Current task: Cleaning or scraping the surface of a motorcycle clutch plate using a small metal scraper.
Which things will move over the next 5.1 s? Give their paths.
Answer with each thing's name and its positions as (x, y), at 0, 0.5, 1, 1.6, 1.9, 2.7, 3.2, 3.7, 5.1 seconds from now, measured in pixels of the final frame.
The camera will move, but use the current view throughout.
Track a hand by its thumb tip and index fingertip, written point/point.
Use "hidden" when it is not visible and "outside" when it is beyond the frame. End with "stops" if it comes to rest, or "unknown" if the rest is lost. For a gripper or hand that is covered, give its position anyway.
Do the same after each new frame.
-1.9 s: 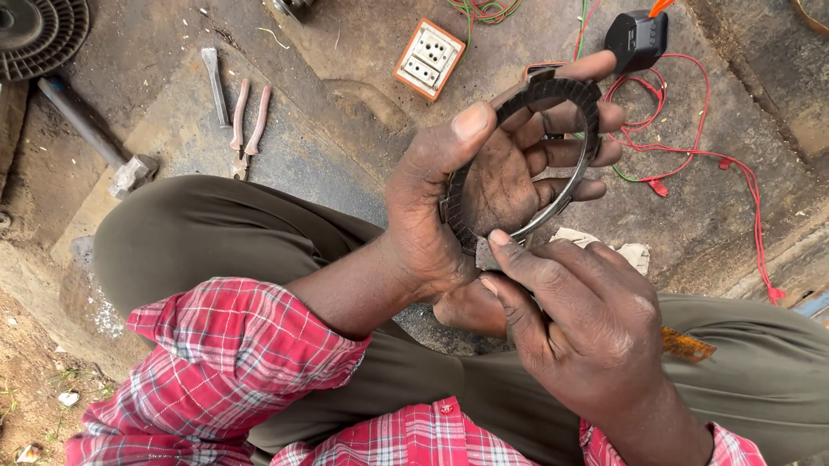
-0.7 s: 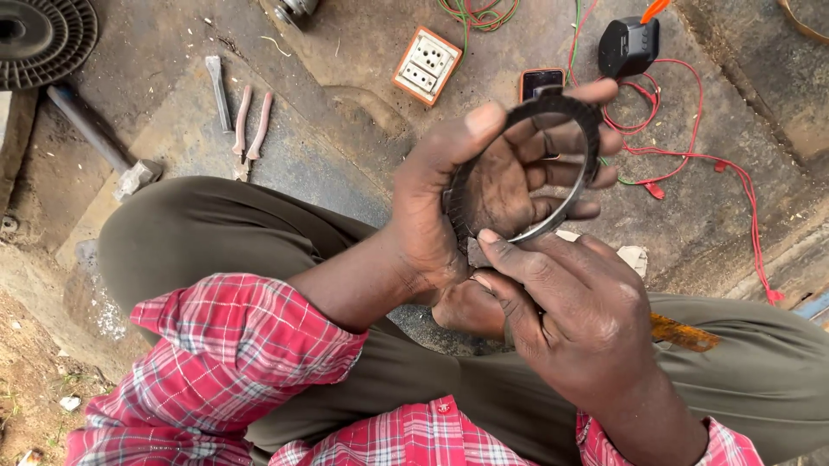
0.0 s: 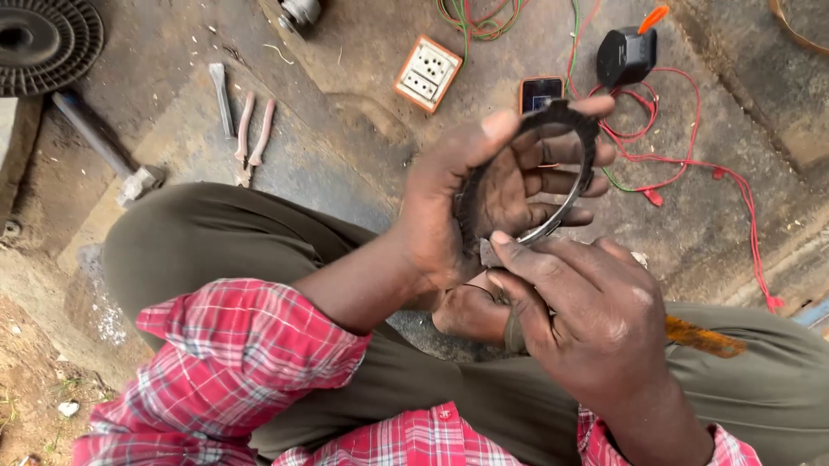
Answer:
black ring-shaped clutch plate: (527, 179) (528, 176) (506, 61) (507, 115) (511, 136) (519, 138) (488, 91) (491, 120) (510, 117)
metal scraper blade with orange end: (494, 254) (497, 246) (591, 312) (549, 229) (523, 219) (517, 218) (661, 129) (544, 209) (509, 197)
left hand: (494, 106)/(588, 117) (496, 100)/(590, 106) (516, 76)/(495, 5) (444, 41)/(551, 21) (475, 96)/(564, 44) (472, 89)/(559, 51) (410, 33)/(505, 14) (442, 76)/(529, 23) (455, 68)/(543, 26)
right hand: (500, 275)/(500, 235) (499, 270)/(503, 228) (479, 278)/(472, 258) (538, 234)/(565, 189) (510, 241)/(526, 198) (510, 243)/(522, 199) (646, 147)/(682, 97) (529, 231)/(556, 182) (501, 229)/(521, 187)

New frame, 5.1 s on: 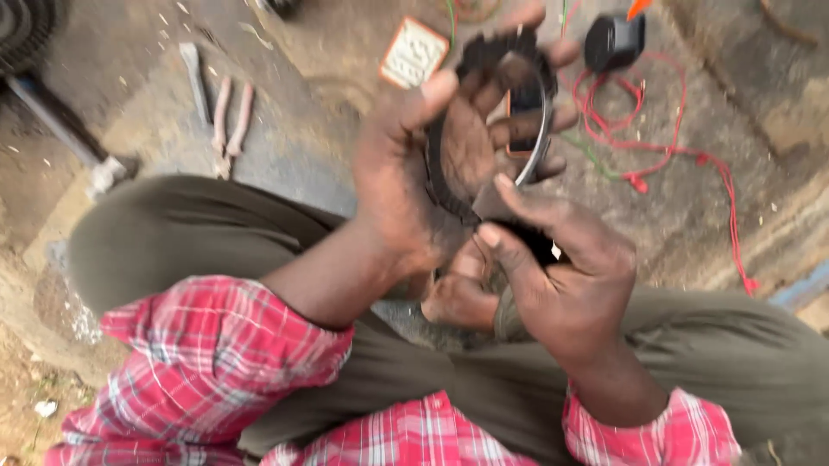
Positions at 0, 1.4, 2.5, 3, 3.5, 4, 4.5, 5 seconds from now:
black ring-shaped clutch plate: (490, 127) (491, 129) (490, 133) (487, 136) (490, 139) (485, 131) (456, 128) (440, 132)
metal scraper blade with orange end: (494, 203) (498, 209) (501, 211) (515, 206) (522, 203) (517, 201) (498, 198) (484, 200)
left hand: (434, 82)/(519, 38) (438, 93)/(524, 38) (436, 91)/(524, 49) (436, 92)/(522, 45) (432, 101)/(523, 51) (434, 128)/(497, 20) (408, 121)/(463, 11) (387, 130)/(450, 7)
right hand: (487, 234)/(504, 193) (493, 239)/(507, 197) (496, 238)/(510, 195) (503, 231)/(519, 188) (504, 229)/(518, 189) (501, 226)/(519, 183) (492, 216)/(505, 178) (489, 216)/(503, 175)

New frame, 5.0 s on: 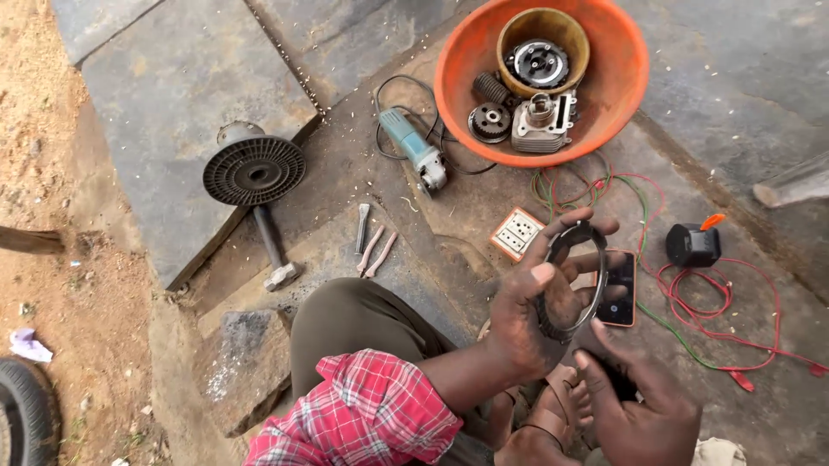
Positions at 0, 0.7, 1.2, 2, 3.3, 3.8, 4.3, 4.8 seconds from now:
black ring-shaped clutch plate: (571, 280) (599, 276) (605, 277) (603, 279) (608, 290) (607, 294) (595, 295) (590, 285)
metal scraper blade with orange end: (588, 340) (629, 337) (620, 336) (589, 336) (575, 336) (588, 335) (580, 339) (580, 330)
left hand: (543, 271)/(588, 213) (557, 251)/(616, 208) (567, 258)/(620, 216) (574, 260)/(616, 218) (618, 278)/(647, 243) (613, 282)/(644, 245) (603, 277)/(633, 247) (586, 262)/(628, 237)
right hand: (591, 355)/(608, 325) (613, 352)/(639, 326) (607, 353)/(630, 324) (579, 354)/(600, 324) (570, 359)/(582, 325) (576, 357)/(591, 320) (572, 362)/(585, 325) (575, 354)/(588, 319)

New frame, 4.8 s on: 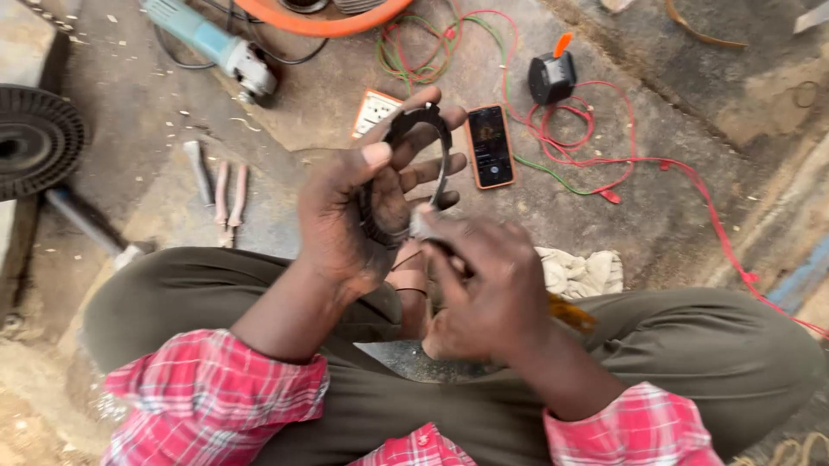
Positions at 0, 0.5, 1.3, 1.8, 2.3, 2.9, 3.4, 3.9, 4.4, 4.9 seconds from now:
black ring-shaped clutch plate: (405, 175) (404, 176) (393, 163) (405, 167) (404, 167) (398, 168) (402, 177) (401, 182) (397, 174) (392, 170)
metal scraper blade with orange end: (422, 227) (423, 231) (417, 226) (404, 244) (401, 234) (414, 226) (415, 232) (397, 249) (403, 240) (420, 226)
left hand: (376, 153)/(434, 93) (368, 149)/(434, 94) (356, 139)/(415, 80) (376, 138)/(434, 87) (378, 143)/(430, 89) (379, 140)/(427, 92) (378, 138)/(433, 106) (374, 138)/(428, 103) (365, 137)/(424, 95) (364, 136)/(417, 87)
right hand: (429, 252)/(424, 212) (429, 251)/(421, 213) (421, 246)/(417, 206) (416, 259)/(409, 223) (413, 252)/(408, 212) (423, 239)/(417, 209) (425, 251)/(419, 213) (418, 264)/(405, 226) (416, 259)/(409, 222) (426, 251)/(422, 207)

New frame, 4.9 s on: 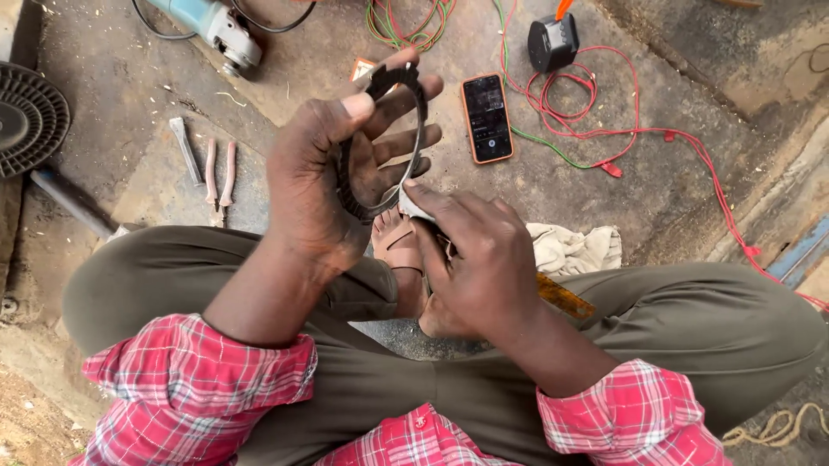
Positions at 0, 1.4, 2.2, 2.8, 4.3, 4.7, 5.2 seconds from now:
black ring-shaped clutch plate: (381, 142) (409, 139) (409, 142) (412, 139) (404, 138) (398, 137) (393, 139)
metal scraper blade with orange end: (412, 203) (461, 182) (427, 195) (437, 187) (410, 212) (430, 195) (413, 201)
left hand: (349, 103)/(407, 55) (375, 106)/(444, 73) (396, 106)/(447, 93) (390, 105)/(448, 97) (366, 96)/(443, 88) (368, 85)/(437, 78) (373, 86)/(424, 89)
right hand: (419, 229)/(414, 183) (462, 206)/(457, 162) (431, 227)/(424, 182) (435, 226)/(432, 176) (427, 228)/(421, 182) (433, 224)/(428, 178) (420, 229)/(413, 185)

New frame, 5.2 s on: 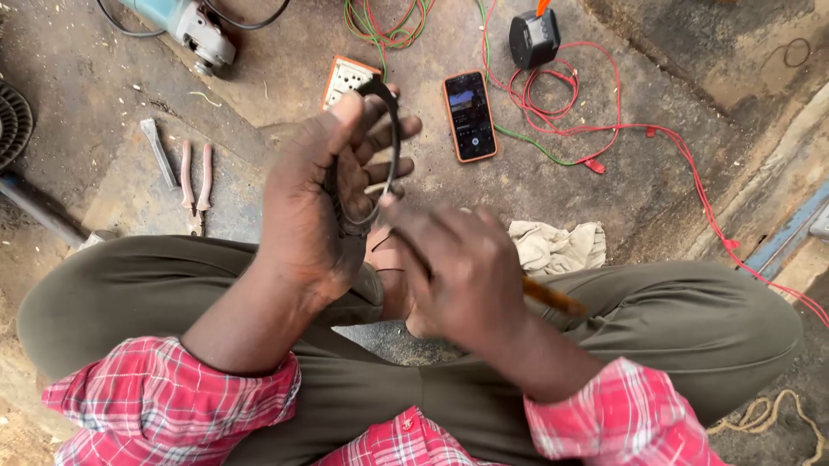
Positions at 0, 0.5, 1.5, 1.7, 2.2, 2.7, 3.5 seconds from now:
metal scraper blade with orange end: (387, 217) (387, 211) (374, 232) (379, 228) (400, 214) (391, 209) (415, 173)
left hand: (337, 105)/(393, 102) (360, 116)/(405, 108) (349, 113)/(407, 103) (339, 115)/(402, 95) (302, 110)/(400, 75) (295, 104)/(403, 81) (322, 108)/(399, 90)
right hand: (396, 245)/(386, 201) (392, 241)/(380, 199) (385, 256)/(377, 210) (387, 251)/(377, 204) (403, 237)/(401, 196) (393, 236)/(392, 192) (433, 200)/(404, 171)

